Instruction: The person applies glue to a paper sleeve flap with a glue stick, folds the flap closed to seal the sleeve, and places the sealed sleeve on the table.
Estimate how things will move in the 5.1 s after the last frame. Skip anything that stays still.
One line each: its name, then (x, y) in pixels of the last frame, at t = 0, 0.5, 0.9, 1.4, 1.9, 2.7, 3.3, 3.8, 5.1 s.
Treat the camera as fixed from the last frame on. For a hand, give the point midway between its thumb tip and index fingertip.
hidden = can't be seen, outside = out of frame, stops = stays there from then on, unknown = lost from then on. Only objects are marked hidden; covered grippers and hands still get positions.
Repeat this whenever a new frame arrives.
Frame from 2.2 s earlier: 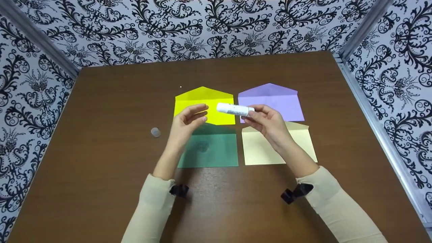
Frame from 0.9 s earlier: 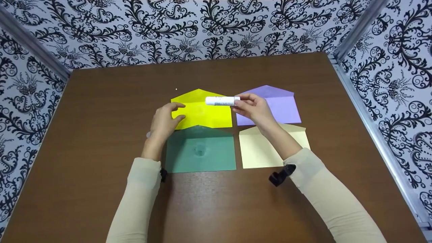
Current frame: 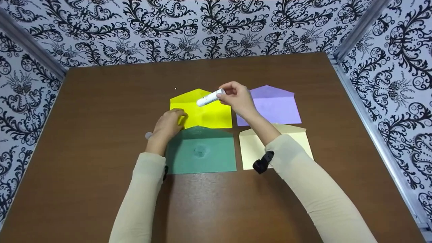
white glue stick: (211, 98) (208, 102) (207, 104) (202, 107) (197, 106) (196, 103) (202, 102) (203, 106) (196, 107)
right hand: (220, 94) (208, 99) (206, 104) (199, 107) (193, 105) (194, 103) (200, 102) (200, 106) (193, 106)

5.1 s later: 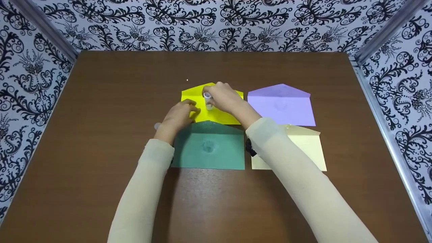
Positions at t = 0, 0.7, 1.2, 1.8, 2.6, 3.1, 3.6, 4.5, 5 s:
white glue stick: (208, 101) (206, 98) (208, 96) (216, 96) (215, 101) (210, 101) (208, 100) (212, 96) (217, 100)
right hand: (205, 100) (205, 97) (208, 94) (215, 95) (213, 99) (207, 100) (205, 99) (212, 96) (216, 100)

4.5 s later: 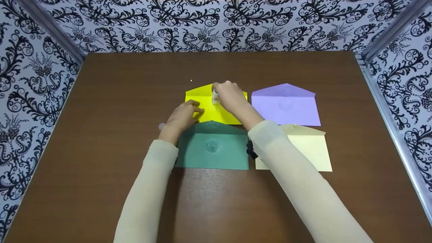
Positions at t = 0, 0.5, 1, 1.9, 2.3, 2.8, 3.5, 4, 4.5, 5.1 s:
white glue stick: (215, 97) (221, 100) (229, 100) (261, 103) (265, 106) (271, 108) (273, 110) (279, 111) (281, 111) (291, 106)
left hand: (203, 117) (202, 117) (202, 117) (207, 104) (208, 103) (212, 111) (213, 114) (215, 113) stops
right hand: (216, 96) (220, 100) (230, 99) (266, 104) (270, 107) (277, 109) (280, 111) (285, 111) (288, 111) (298, 107)

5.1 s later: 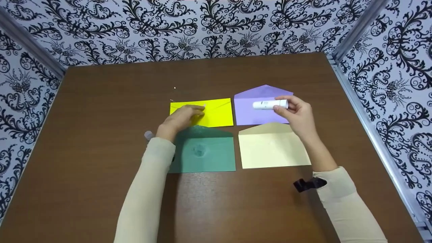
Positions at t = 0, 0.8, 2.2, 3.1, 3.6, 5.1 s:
white glue stick: (270, 105) (281, 99) (276, 98) (269, 102) (266, 100) (274, 97)
left hand: (202, 119) (210, 110) unknown
right hand: (276, 105) (285, 99) (278, 97) (269, 100) (265, 98) (275, 97)

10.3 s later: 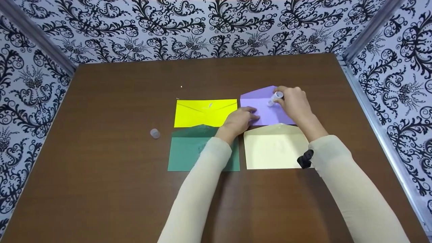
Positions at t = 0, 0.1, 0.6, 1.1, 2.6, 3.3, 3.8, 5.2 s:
white glue stick: (275, 99) (277, 99) (283, 102) (275, 104) (286, 103) (294, 98) (291, 96) (298, 98)
left hand: (258, 121) (258, 122) (258, 122) (259, 122) (258, 122) (259, 111) (257, 104) (271, 117)
right hand: (275, 98) (277, 98) (283, 102) (275, 103) (287, 102) (297, 98) (294, 96) (302, 98)

